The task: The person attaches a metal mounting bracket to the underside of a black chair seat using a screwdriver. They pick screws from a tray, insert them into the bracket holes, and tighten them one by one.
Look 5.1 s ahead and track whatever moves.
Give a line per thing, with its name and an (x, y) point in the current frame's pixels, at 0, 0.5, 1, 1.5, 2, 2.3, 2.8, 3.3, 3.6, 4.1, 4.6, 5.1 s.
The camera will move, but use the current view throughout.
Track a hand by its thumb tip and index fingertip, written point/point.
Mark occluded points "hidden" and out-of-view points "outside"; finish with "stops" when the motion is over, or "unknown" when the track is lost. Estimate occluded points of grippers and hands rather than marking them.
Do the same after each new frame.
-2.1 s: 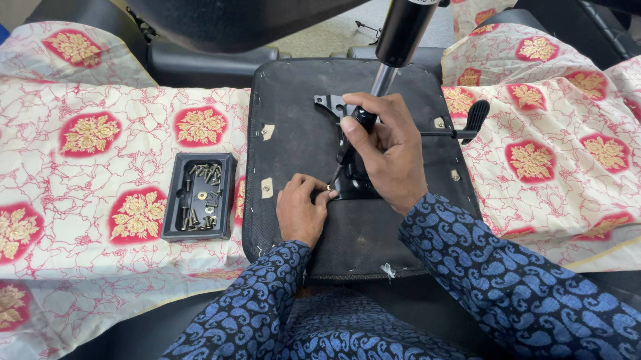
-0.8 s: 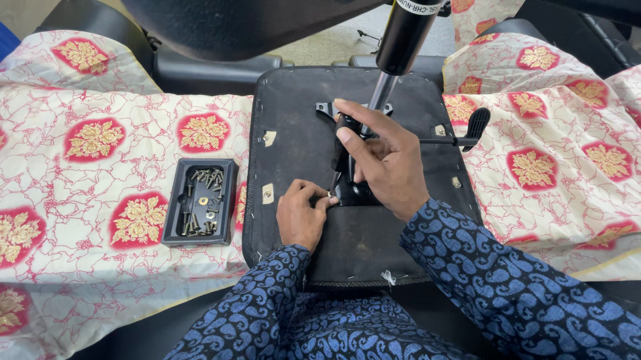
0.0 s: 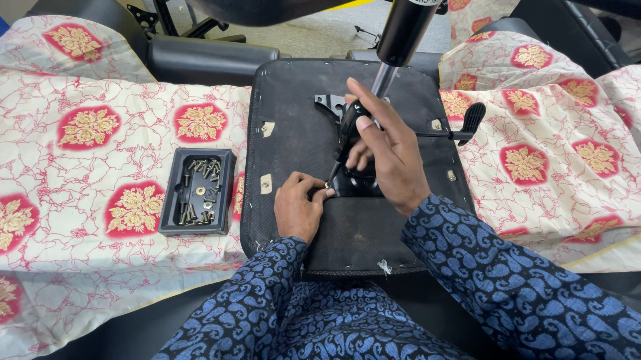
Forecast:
right hand: (359, 122)/(352, 85) (360, 116)/(355, 82) (365, 121)/(360, 85) (372, 124)/(365, 87) (367, 126)/(362, 92) (348, 125)/(347, 101) (350, 131)/(347, 103) (353, 128)/(350, 107) (365, 128)/(358, 94) (362, 131)/(355, 99) (352, 126)/(352, 107) (353, 128)/(353, 101)

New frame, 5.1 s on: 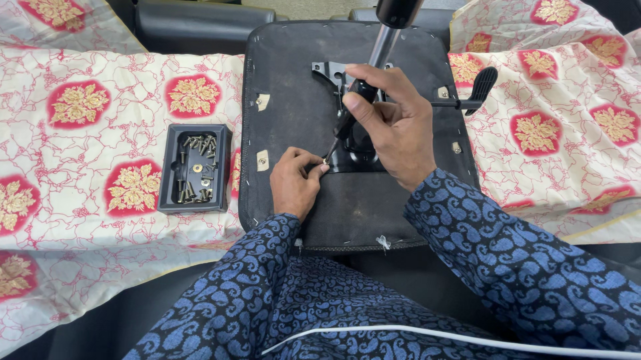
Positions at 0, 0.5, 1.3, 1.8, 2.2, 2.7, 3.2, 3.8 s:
black-handled screwdriver: (347, 120) (342, 115) (347, 100) (353, 103) (351, 106) (355, 103) (340, 107) (342, 109)
right hand: (348, 97)/(347, 68) (339, 96)/(335, 69) (365, 82)/(354, 47) (373, 89)/(363, 54) (369, 90)/(359, 49) (377, 90)/(372, 49) (356, 88)/(346, 51) (361, 90)/(351, 52)

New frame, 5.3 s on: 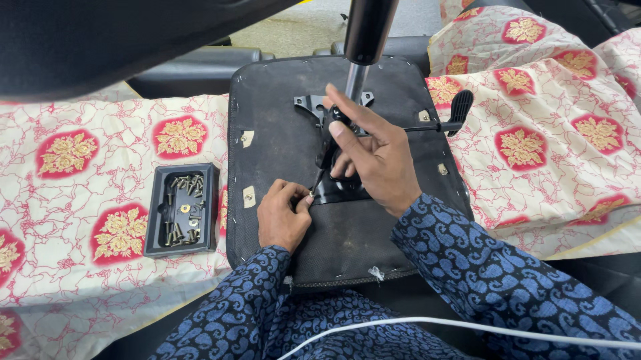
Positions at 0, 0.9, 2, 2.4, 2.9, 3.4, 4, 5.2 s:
right hand: (337, 132)/(332, 95) (341, 129)/(330, 96) (340, 126)/(330, 91) (336, 124)/(330, 92) (325, 132)/(322, 107) (331, 133)/(328, 110) (330, 127)/(327, 107) (327, 131)/(324, 112)

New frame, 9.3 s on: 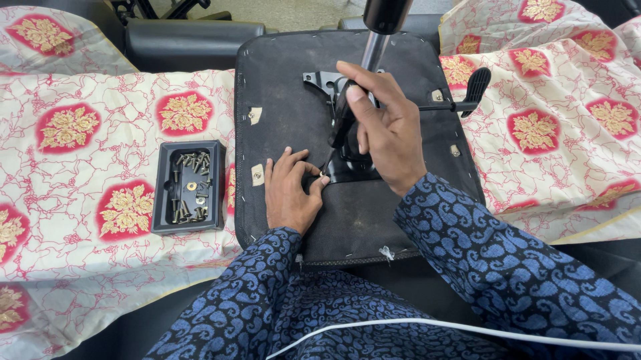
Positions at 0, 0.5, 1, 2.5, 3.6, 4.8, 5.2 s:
right hand: (350, 96)/(342, 71) (359, 93)/(349, 60) (356, 92)/(347, 59) (359, 98)/(348, 63) (345, 101)/(340, 76) (339, 89)/(337, 74) (350, 94)/(348, 67)

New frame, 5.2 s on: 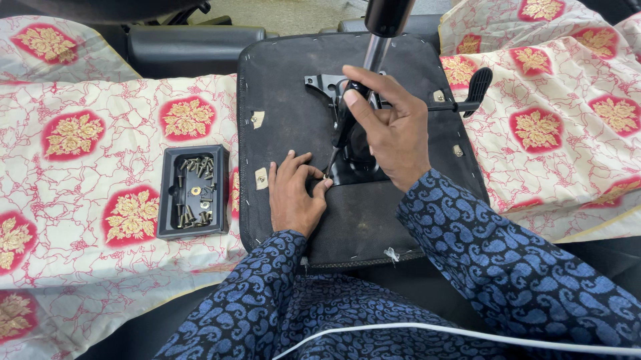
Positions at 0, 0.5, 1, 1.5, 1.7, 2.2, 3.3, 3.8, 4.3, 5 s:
right hand: (351, 97)/(348, 70) (352, 99)/(348, 71) (355, 97)/(352, 69) (352, 99)/(344, 67) (336, 100)/(336, 79) (336, 99)/(336, 83) (345, 99)/(340, 78) (356, 101)/(348, 71) (343, 107)/(342, 82) (367, 102)/(361, 68)

